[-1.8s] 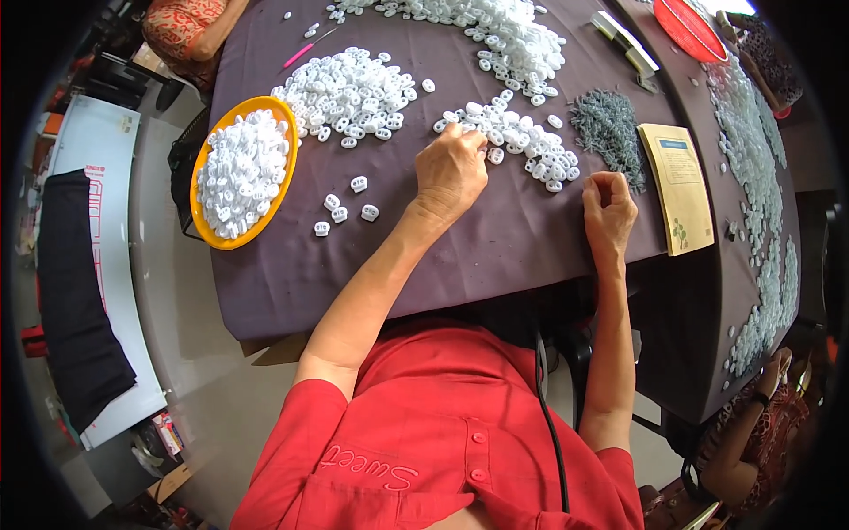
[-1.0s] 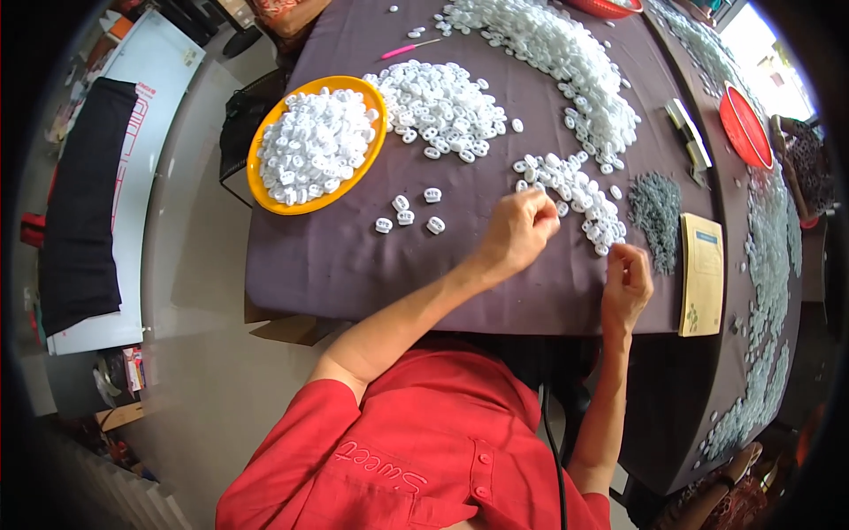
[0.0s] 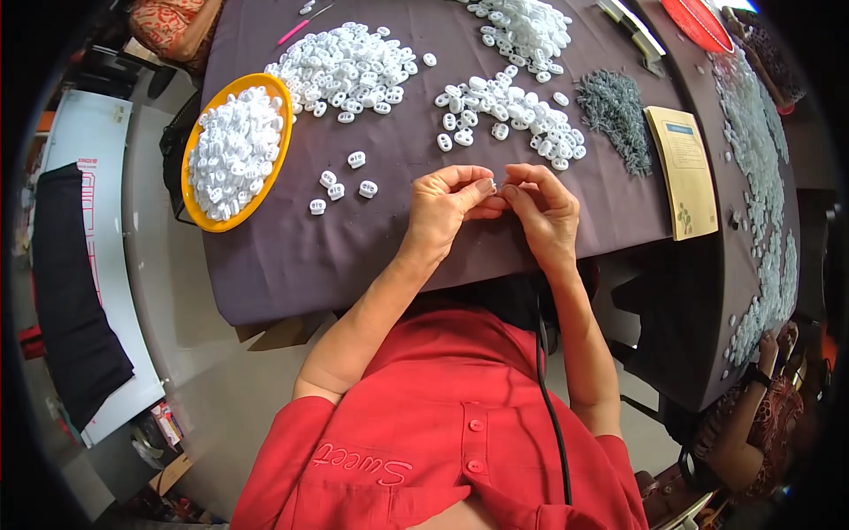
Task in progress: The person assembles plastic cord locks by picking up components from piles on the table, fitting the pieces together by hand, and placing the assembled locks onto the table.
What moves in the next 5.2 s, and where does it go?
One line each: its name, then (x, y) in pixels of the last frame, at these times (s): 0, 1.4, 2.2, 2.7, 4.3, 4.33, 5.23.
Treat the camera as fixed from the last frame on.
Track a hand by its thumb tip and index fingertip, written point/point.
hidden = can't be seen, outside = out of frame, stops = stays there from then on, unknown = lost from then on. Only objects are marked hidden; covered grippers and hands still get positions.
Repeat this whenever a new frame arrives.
small white cord lock plunger: (492, 185) (492, 195) (471, 182) (456, 177) (499, 177) stops
small metal spring: (500, 184) (496, 191) (479, 176) (462, 169) hidden hidden hidden
left hand: (487, 181)/(492, 176) (489, 187)/(494, 183) (468, 174)/(471, 167) (450, 170)/(453, 163) (490, 169)/(493, 167) stops
right hand: (509, 190)/(509, 171) (505, 195)/(501, 174) (502, 136)/(506, 127) (470, 146)/(470, 134) (512, 170)/(511, 155) (512, 170)/(511, 156) (511, 171)/(504, 162)

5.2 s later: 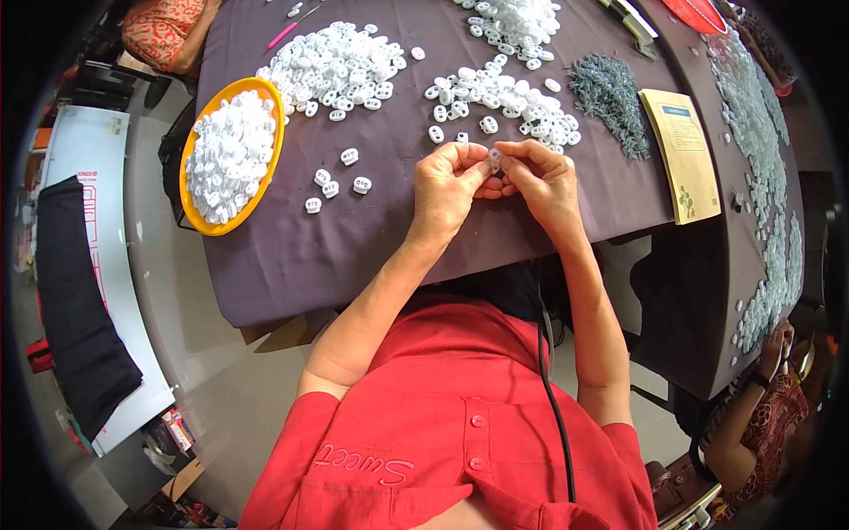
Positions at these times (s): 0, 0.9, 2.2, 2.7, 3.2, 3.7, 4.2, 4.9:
white oval cord lock shell: (495, 158) (500, 157) (503, 164) (506, 167) (505, 171) (506, 173) (499, 169) hidden
left hand: (488, 160)/(491, 155) (491, 152)/(493, 148) (492, 153)/(495, 156) (492, 154)/(497, 156) (495, 158)/(498, 159) (496, 162)/(497, 163) (488, 156)/(496, 160) (412, 176)/(413, 175)
right hand: (504, 158)/(497, 150) (497, 172)/(498, 146) (494, 173)/(497, 152) (499, 175)/(501, 154) (501, 178)/(500, 158) (500, 178)/(502, 162) (496, 176)/(497, 157) (603, 139)/(600, 129)

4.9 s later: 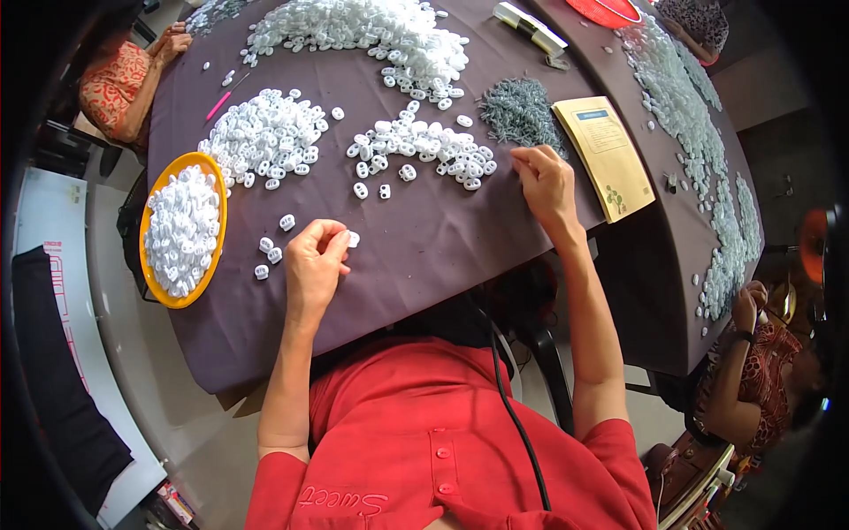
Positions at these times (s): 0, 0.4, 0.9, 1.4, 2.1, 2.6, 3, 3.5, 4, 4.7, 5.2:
white oval cord lock shell: (359, 189) (359, 189) (359, 189) (359, 189) (359, 189) (359, 189) (359, 189) (359, 189) (359, 189) (353, 191) (405, 195)
small white cord lock plunger: (385, 191) (385, 191) (387, 189) (400, 200) (419, 215) (422, 216) (424, 220) (420, 216) (409, 228) (355, 216) (392, 210)
small metal spring: hidden hidden hidden hidden (427, 216) (427, 218) (430, 222) (428, 217) (415, 221) (362, 208) (400, 212)
left hand: (347, 232)/(347, 231) (303, 240)/(301, 244) (390, 196)/(385, 193) (397, 201)/(390, 202) (420, 214)/(423, 213) (419, 214)/(422, 214) (423, 219)/(426, 220) (419, 216)/(424, 216) (413, 223)/(414, 223) (353, 212)/(362, 212) (391, 207)/(393, 207)
right hand: (521, 161)/(516, 153) (506, 139)/(509, 137) (515, 145)/(517, 145) (514, 166)/(510, 163) (433, 217)/(430, 209) (434, 220)/(433, 211) (433, 225)/(438, 214) (433, 221)/(436, 202) (420, 219)/(419, 207) (365, 189)/(368, 179) (414, 196)/(411, 188)

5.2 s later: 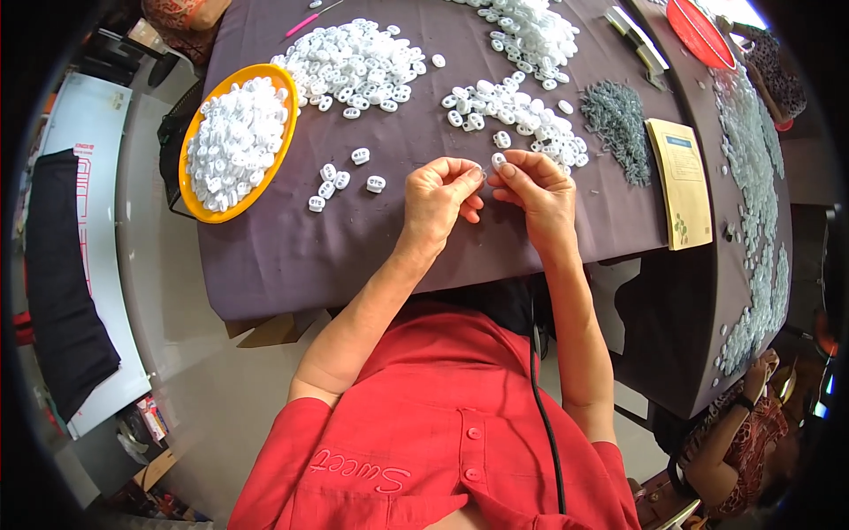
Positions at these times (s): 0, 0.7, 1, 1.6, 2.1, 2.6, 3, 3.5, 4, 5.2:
white oval cord lock shell: (499, 160) (486, 168) (487, 167) (489, 170) (487, 169) (484, 172) (486, 174) (489, 177) (490, 182) (488, 184)
right hand: (504, 164)/(502, 155) (492, 173)/(492, 162) (491, 174)/(491, 162) (496, 174)/(492, 161) (494, 172)/(490, 163) (492, 176)/(486, 168) (489, 186)/(488, 169) (486, 187)/(489, 167) (486, 189)/(488, 168) (488, 187)/(491, 173)

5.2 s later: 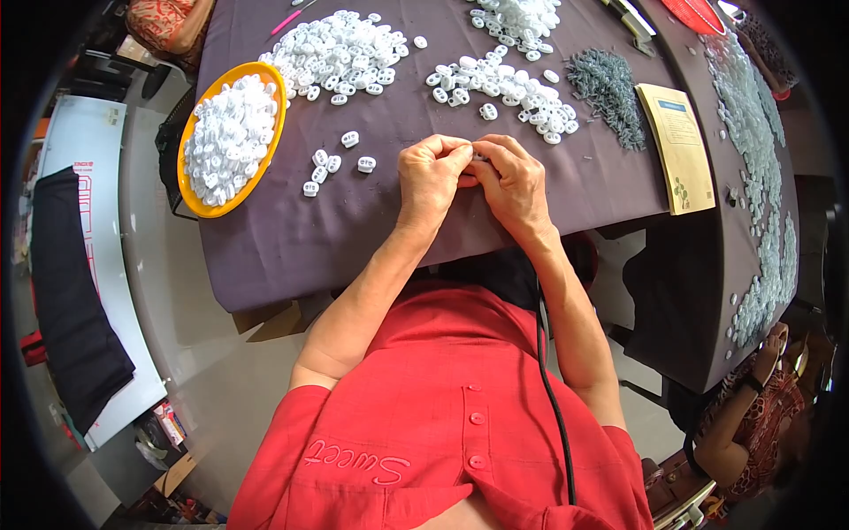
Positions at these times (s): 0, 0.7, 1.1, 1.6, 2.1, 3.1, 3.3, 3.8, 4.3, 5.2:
white oval cord lock shell: (478, 156) (482, 155) (439, 153) (383, 155) (328, 159) stops
left hand: (467, 145)/(473, 145) (469, 146)/(473, 146) (418, 153)/(420, 155) (399, 138)/(396, 138) (459, 105)/(453, 100) (494, 155)/(494, 147) (501, 161)/(505, 157) stops
right hand: (478, 159)/(479, 146) (479, 163)/(478, 145) (585, 165)/(586, 153) (598, 160)/(601, 154) (603, 163)/(603, 159) (510, 161)/(507, 153) (512, 162)/(510, 153) (520, 167)/(517, 149) (516, 169)/(514, 151) (517, 169)/(515, 165)

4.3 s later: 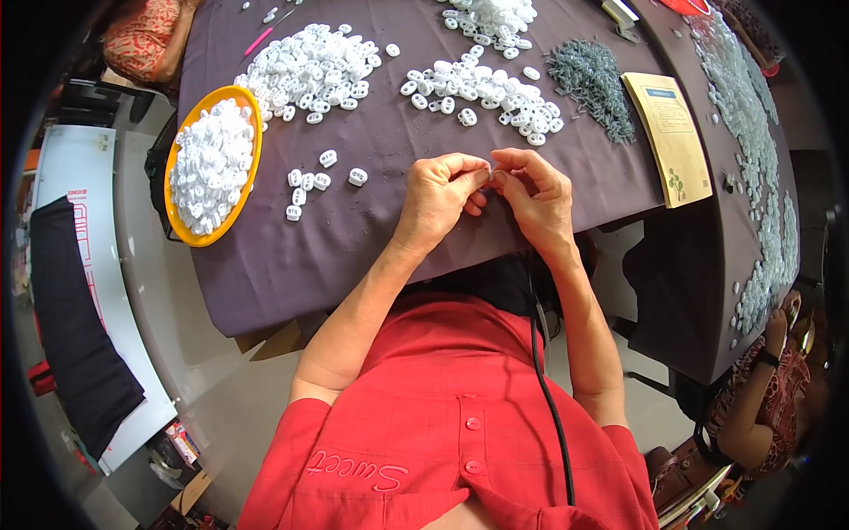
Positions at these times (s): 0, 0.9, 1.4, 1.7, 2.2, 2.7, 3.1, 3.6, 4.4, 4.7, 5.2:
white oval cord lock shell: (536, 138) (536, 138) (536, 138) (534, 138) (572, 146) (601, 161) (567, 171) (551, 166) (532, 167) (524, 169) (524, 165)
small white cord lock plunger: (488, 171) (485, 176) (483, 172) (484, 171) (481, 172) (477, 168) (517, 177) (517, 175) (517, 180) (518, 177) hidden
small metal spring: (494, 167) (488, 173) (489, 169) (490, 166) (487, 167) (483, 163) (524, 173) (523, 170) hidden hidden hidden
left hand: (484, 168)/(490, 169) (482, 171)/(488, 170) (480, 167)/(485, 165) (481, 167)/(484, 166) (477, 166)/(481, 164) (470, 163)/(474, 162) (513, 172)/(517, 172) (513, 171)/(517, 171) (512, 169)/(518, 173) (516, 169)/(521, 172) (519, 164)/(524, 167)
right hand: (500, 176)/(496, 157) (501, 175)/(498, 172) (496, 175)/(497, 171) (538, 141)/(544, 134) (574, 142)/(565, 144) (603, 164)/(600, 149) (565, 176)/(561, 156) (550, 166)/(543, 151) (534, 171)/(531, 153) (528, 177)/(524, 159) (526, 174)/(525, 155)

